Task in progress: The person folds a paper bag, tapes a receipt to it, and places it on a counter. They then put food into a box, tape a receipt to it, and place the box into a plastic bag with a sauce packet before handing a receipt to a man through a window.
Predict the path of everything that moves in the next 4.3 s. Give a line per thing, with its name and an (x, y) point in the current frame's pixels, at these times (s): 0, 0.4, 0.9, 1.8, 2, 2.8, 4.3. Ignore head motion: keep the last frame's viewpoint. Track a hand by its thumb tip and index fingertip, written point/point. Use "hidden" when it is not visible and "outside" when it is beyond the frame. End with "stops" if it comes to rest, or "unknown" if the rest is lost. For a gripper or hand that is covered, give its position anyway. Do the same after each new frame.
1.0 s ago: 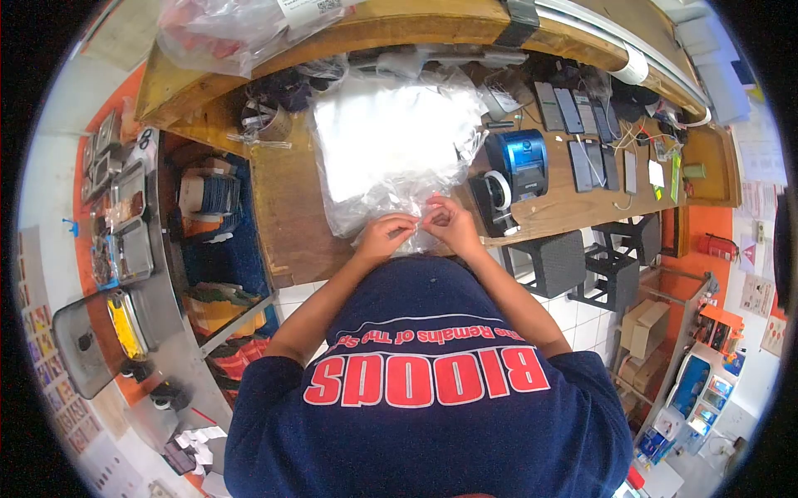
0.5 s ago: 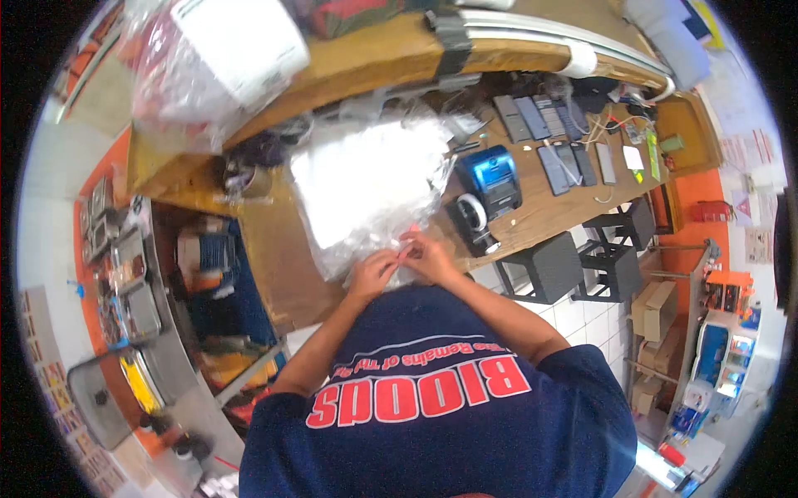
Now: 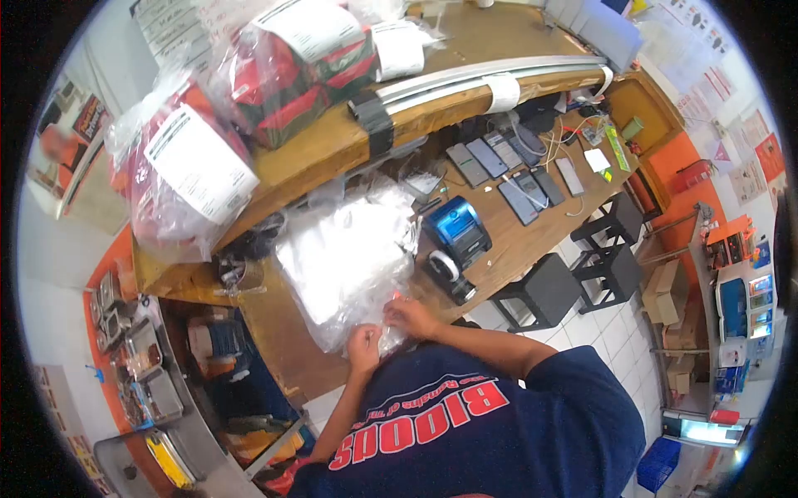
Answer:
white paper receipt: hidden outside outside (646, 178) (616, 211) (492, 321) (487, 330)
left hand: (381, 332)/(377, 331) (401, 349)/(388, 337) (434, 336)/(399, 338) (572, 175)/(561, 140) (533, 204)/(525, 196) (456, 312)/(453, 306) (454, 319)/(462, 314)
right hand: (391, 319)/(387, 309) (513, 94)/(508, 85) outside (585, 160)/(566, 147) (569, 177)/(554, 148) (477, 268)/(472, 264) (501, 328)/(503, 325)

